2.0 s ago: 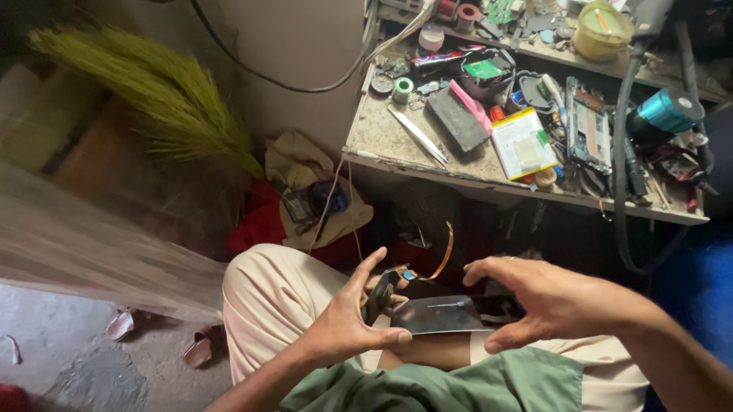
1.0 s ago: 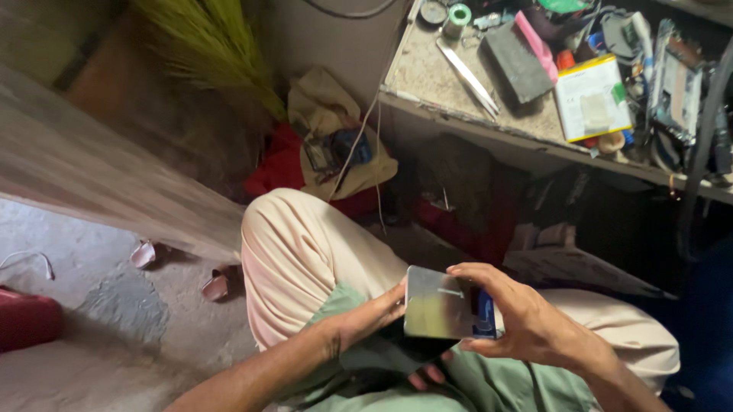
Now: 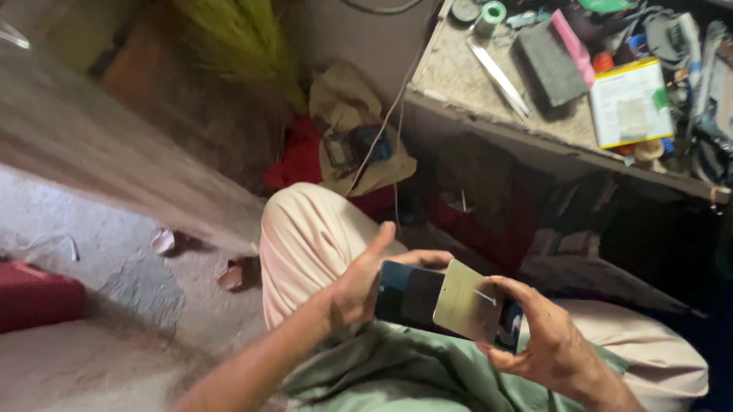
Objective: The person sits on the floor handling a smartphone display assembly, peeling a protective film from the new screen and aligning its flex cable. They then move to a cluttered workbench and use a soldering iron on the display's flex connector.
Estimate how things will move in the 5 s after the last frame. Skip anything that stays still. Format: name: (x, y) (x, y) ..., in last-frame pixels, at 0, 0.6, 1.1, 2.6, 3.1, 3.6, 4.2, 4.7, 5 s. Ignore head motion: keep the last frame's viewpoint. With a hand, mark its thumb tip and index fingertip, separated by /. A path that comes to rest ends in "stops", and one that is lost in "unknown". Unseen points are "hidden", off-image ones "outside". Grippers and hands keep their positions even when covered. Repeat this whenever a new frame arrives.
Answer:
silver-backed phone display panel: (478, 308) (457, 316) (490, 294) (448, 280) (423, 289) (415, 299) stops
black phone screen: (420, 300) (412, 277) (421, 294) (406, 282) (386, 251) hidden hidden hidden hidden
left hand: (387, 220)/(451, 260) (348, 243)/(411, 224) (354, 245)/(416, 230) (358, 262)/(414, 234) (348, 269)/(405, 224) (360, 314)/(405, 232) (359, 316)/(401, 236) stops
right hand: (482, 346)/(494, 279) (441, 359)/(467, 298) (489, 354)/(527, 294) (423, 328)/(462, 275) (418, 343)/(445, 293) (416, 356)/(439, 308) (417, 359)/(436, 310) (415, 355)/(435, 310) (413, 354)/(434, 309)

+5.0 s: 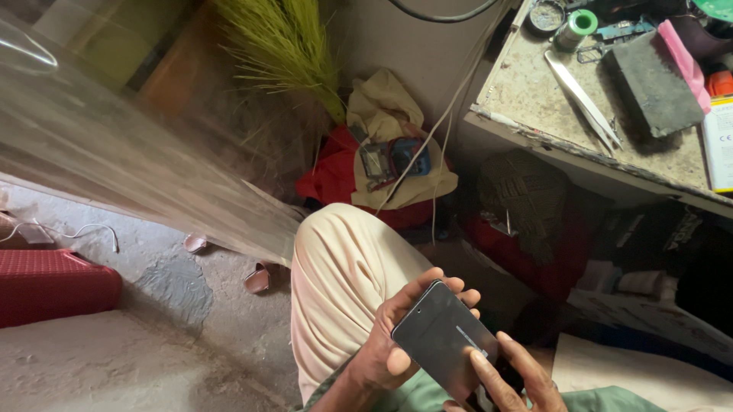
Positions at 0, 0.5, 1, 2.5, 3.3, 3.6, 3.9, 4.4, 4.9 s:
left hand: (395, 361)/(440, 271) (395, 362)/(440, 273) (394, 361)/(440, 273) (388, 369)/(436, 280) (386, 376)/(435, 281) (388, 381)/(436, 282) (384, 379)/(433, 281) (383, 374)/(431, 279) (383, 371)/(432, 279)
right hand: (447, 397)/(474, 351) (449, 398)/(477, 350) (461, 392)/(473, 354) (472, 359)/(501, 342) (471, 363)/(497, 341) (473, 359)/(501, 338) stops

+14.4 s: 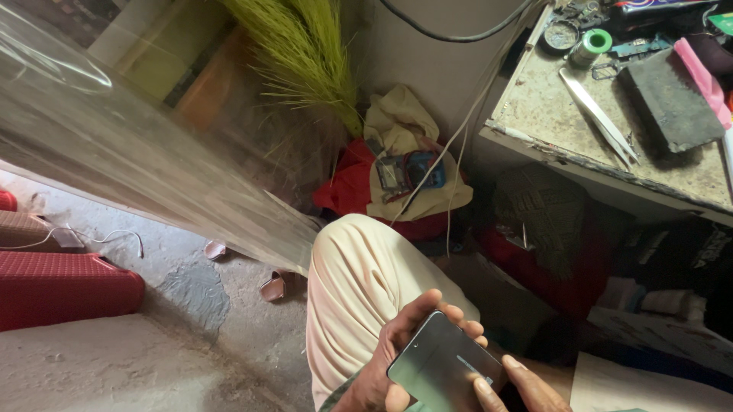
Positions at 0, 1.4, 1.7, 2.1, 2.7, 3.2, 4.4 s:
left hand: (393, 391)/(438, 293) (397, 394)/(434, 290) (405, 387)/(435, 292) (401, 389)/(433, 294) (400, 392)/(433, 294) (392, 409)/(437, 291) (389, 404)/(435, 291)
right hand: (482, 376)/(507, 352) (482, 372)/(511, 354) (483, 375)/(508, 353) (481, 374)/(509, 353) (479, 371)/(508, 352) (491, 389)/(496, 358) (483, 384)/(507, 352)

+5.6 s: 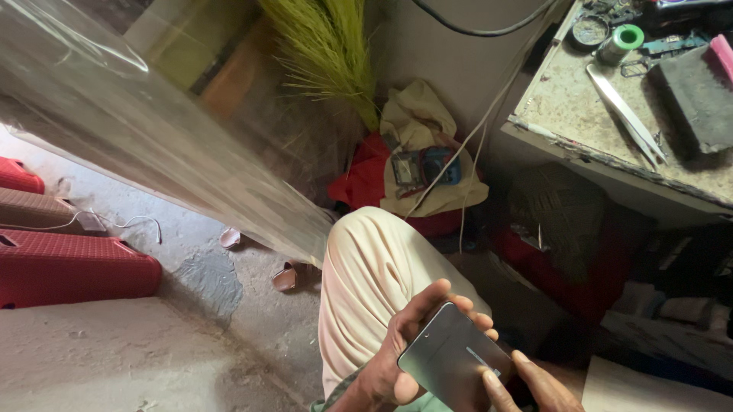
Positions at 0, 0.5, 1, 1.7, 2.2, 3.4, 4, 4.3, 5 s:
silver-backed phone display panel: (460, 363) (459, 361) (458, 362) (438, 354) (420, 342) (427, 346) (425, 345) (429, 345) (394, 369)
left hand: (397, 389)/(446, 283) (398, 389)/(447, 281) (400, 389)/(448, 282) (370, 359)/(409, 268) (333, 356)/(380, 252) (334, 367)/(389, 249) (383, 388)/(414, 269) (392, 381)/(415, 268) (335, 408)/(392, 280)
right hand: (489, 373)/(514, 349) (486, 370)/(502, 344) (485, 362)/(513, 340) outside/(546, 374) outside/(520, 350) outside/(512, 349) outside/(510, 348) outside/(510, 343) outside/(468, 385)

